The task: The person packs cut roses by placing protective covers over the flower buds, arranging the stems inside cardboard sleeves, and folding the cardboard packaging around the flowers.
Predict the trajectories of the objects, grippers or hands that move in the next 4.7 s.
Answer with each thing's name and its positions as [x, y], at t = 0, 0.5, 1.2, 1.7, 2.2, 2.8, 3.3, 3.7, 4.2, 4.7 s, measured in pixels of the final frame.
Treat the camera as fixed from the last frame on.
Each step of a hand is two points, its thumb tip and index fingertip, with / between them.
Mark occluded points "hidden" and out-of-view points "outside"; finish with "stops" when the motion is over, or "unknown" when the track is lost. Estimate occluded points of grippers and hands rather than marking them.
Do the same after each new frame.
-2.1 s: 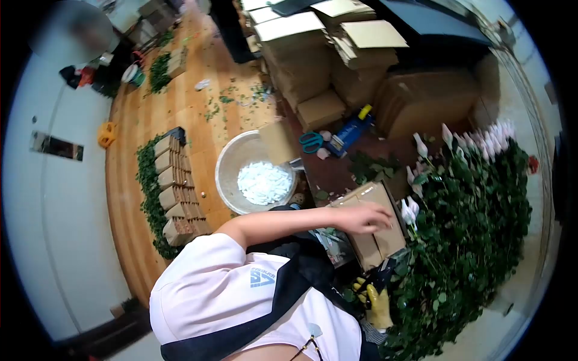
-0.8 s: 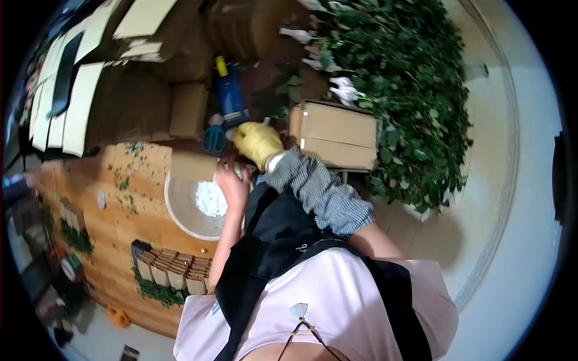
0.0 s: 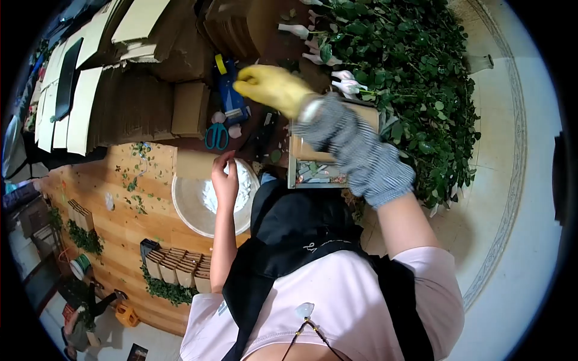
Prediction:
cardboard-wrapped bouquet of pink roses: [366, 126] [366, 126] [366, 126] [366, 126] [359, 141] [408, 152] [442, 181] [447, 197] [388, 106] [174, 274]
strip of clear tape: hidden [243, 152] [327, 156] [382, 160] hidden hidden hidden hidden hidden hidden
left hand: [233, 159]/[233, 153] [234, 121]/[241, 123] [379, 102]/[392, 90] [372, 150]/[380, 138] [331, 136]/[333, 115] [420, 228]/[425, 218] [422, 196]/[429, 142] [393, 184]/[411, 135] [356, 246]/[308, 180] [252, 306]/[214, 299]
right hand: [236, 85]/[245, 82] [248, 177]/[249, 187] [407, 143]/[397, 154] [387, 175]/[376, 182] [356, 178]/[353, 170] [416, 158]/[405, 139] [467, 176]/[464, 162] [455, 169]/[453, 158] [357, 93]/[350, 87] [152, 279]/[154, 279]

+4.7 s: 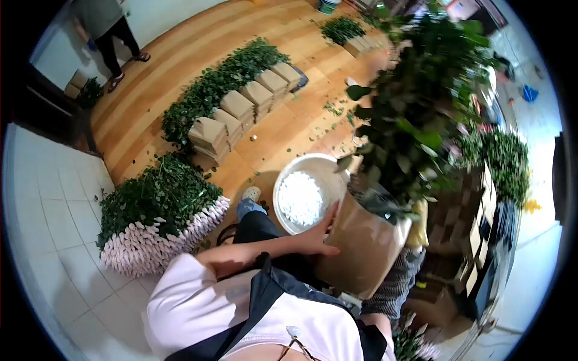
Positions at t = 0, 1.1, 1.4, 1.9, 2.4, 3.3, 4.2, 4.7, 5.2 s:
cardboard-wrapped bouquet of pink roses: [384, 194] [203, 131] [203, 131] [203, 131] [203, 131] [203, 131] hidden hidden hidden
large corrugated cardboard sleeve: hidden hidden hidden hidden hidden [409, 228] [400, 352] [393, 356] [361, 327]
left hand: [336, 256]/[339, 202] [255, 176]/[254, 180] [274, 190]/[271, 194] [329, 224]/[328, 225] [352, 215]/[339, 211] [395, 237]/[396, 229] [417, 334]/[416, 342] [397, 317]/[396, 313] [344, 315]/[346, 313]
right hand: [414, 195]/[407, 188] [306, 210]/[311, 208] [341, 238]/[350, 232] [380, 343]/[389, 345] [379, 335]/[386, 336] [401, 276]/[402, 263] outside/[409, 355] outside [376, 342]/[378, 340]

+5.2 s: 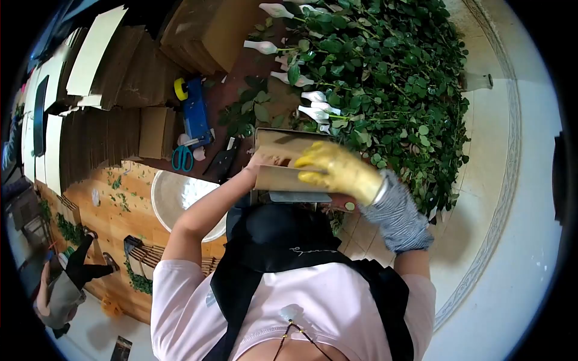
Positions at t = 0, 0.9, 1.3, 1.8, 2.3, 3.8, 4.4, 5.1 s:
large corrugated cardboard sleeve: [291, 162] [293, 163] [294, 151] [294, 155] [293, 159] [302, 158] stops
small cardboard divider: hidden hidden hidden [149, 131] [147, 130] [270, 148] [272, 150] [280, 144]
leafy rose stem: hidden hidden hidden hidden hidden [370, 51] [381, 49] [333, 175]
white mesh bud cover: hidden hidden hidden hidden hidden [299, 8] outside [278, 172]
left hand: [282, 175]/[281, 160] [294, 179]/[297, 145] [291, 177]/[296, 145] [163, 144]/[156, 139] [158, 144]/[131, 135] [277, 166]/[270, 158] [280, 168]/[275, 157] [282, 178]/[280, 167]
right hand: [302, 179]/[300, 167] [346, 176]/[345, 164] [297, 202]/[293, 184] [305, 175]/[298, 141] [307, 177]/[299, 143] [312, 207]/[297, 183] [415, 71]/[411, 58] [384, 109]/[389, 88]

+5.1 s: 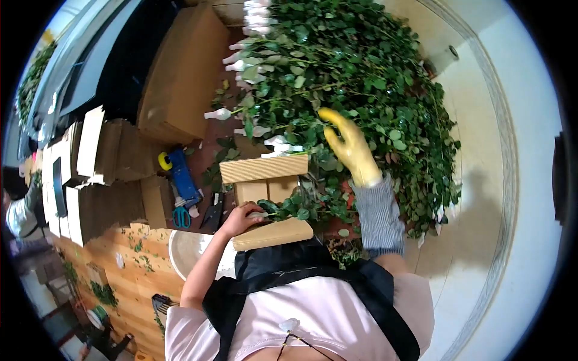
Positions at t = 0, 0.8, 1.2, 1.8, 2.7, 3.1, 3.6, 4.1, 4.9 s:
leafy rose stem: [289, 108] [340, 173] [312, 205] [311, 205] [308, 203] hidden hidden hidden hidden
leafy rose stem: hidden hidden hidden hidden hidden [329, 82] [336, 65] [343, 116] hidden
white mesh bud cover: [218, 115] [255, 166] hidden hidden [258, 203] hidden hidden hidden hidden
left hand: [262, 220]/[261, 211] [259, 216]/[258, 209] [262, 219]/[263, 209] [251, 222]/[259, 209] [260, 223]/[264, 209] [260, 216]/[262, 200] [260, 213]/[260, 201] [263, 221]/[262, 200] [261, 222]/[259, 199]
right hand: [324, 133]/[322, 112] [381, 176]/[368, 169] [315, 203]/[311, 197] [315, 204]/[315, 197] [331, 198]/[333, 177] [332, 92]/[333, 83] [346, 63]/[344, 51] [385, 112]/[380, 99] [318, 66]/[320, 64]

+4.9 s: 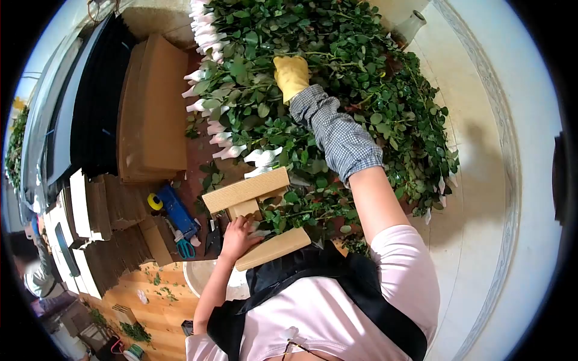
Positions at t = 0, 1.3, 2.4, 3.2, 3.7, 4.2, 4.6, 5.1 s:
leafy rose stem: [271, 69] [304, 198] [294, 200] stops
leafy rose stem: hidden [276, 79] [275, 57] [292, 54] [275, 185] [300, 197] stops
left hand: [259, 238]/[252, 217] [254, 231]/[250, 220] stops
right hand: [278, 70]/[280, 67] [318, 203]/[314, 196] [277, 63]/[279, 52] [345, 61]/[340, 53] [328, 179]/[312, 170] [329, 192]/[324, 185] [312, 126]/[305, 104] [310, 85]/[303, 77]

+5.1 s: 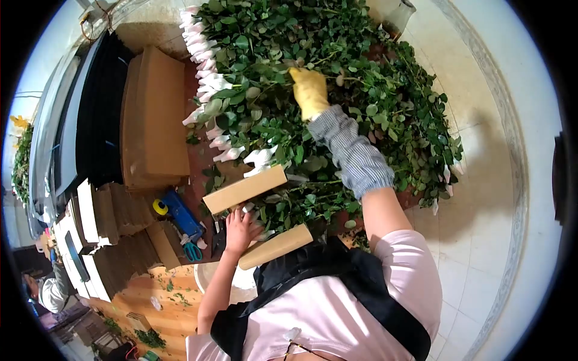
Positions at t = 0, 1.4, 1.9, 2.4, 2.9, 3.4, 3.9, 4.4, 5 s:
leafy rose stem: hidden hidden hidden [275, 227] [289, 224] [289, 224] [278, 227] stops
leafy rose stem: [280, 77] [268, 196] [295, 194] [261, 202] [261, 202] [261, 202] [261, 202] [261, 202] [271, 197]
white mesh bud cover: [264, 236] [264, 236] [264, 236] [264, 236] [258, 234] [212, 241] hidden hidden hidden
white mesh bud cover: hidden hidden hidden [256, 225] [256, 225] [256, 225] [225, 230] hidden hidden
white mesh bud cover: [193, 116] [201, 239] [237, 208] [235, 210] [235, 210] [235, 210] [235, 210] [235, 210] [240, 209]
left hand: [259, 228]/[250, 212] [259, 226]/[249, 212] [258, 228]/[247, 213] [223, 238]/[223, 233] [256, 237]/[248, 243] [198, 241]/[204, 243] [214, 238]/[218, 241] [234, 222]/[236, 224] [242, 213]/[240, 211]
right hand: [302, 83]/[295, 75] [322, 174]/[310, 164] [327, 187]/[321, 181] [289, 222]/[275, 214] [270, 232]/[272, 226] [273, 235]/[270, 228] [270, 220]/[273, 215] [268, 210]/[273, 206] [272, 198]/[276, 196]

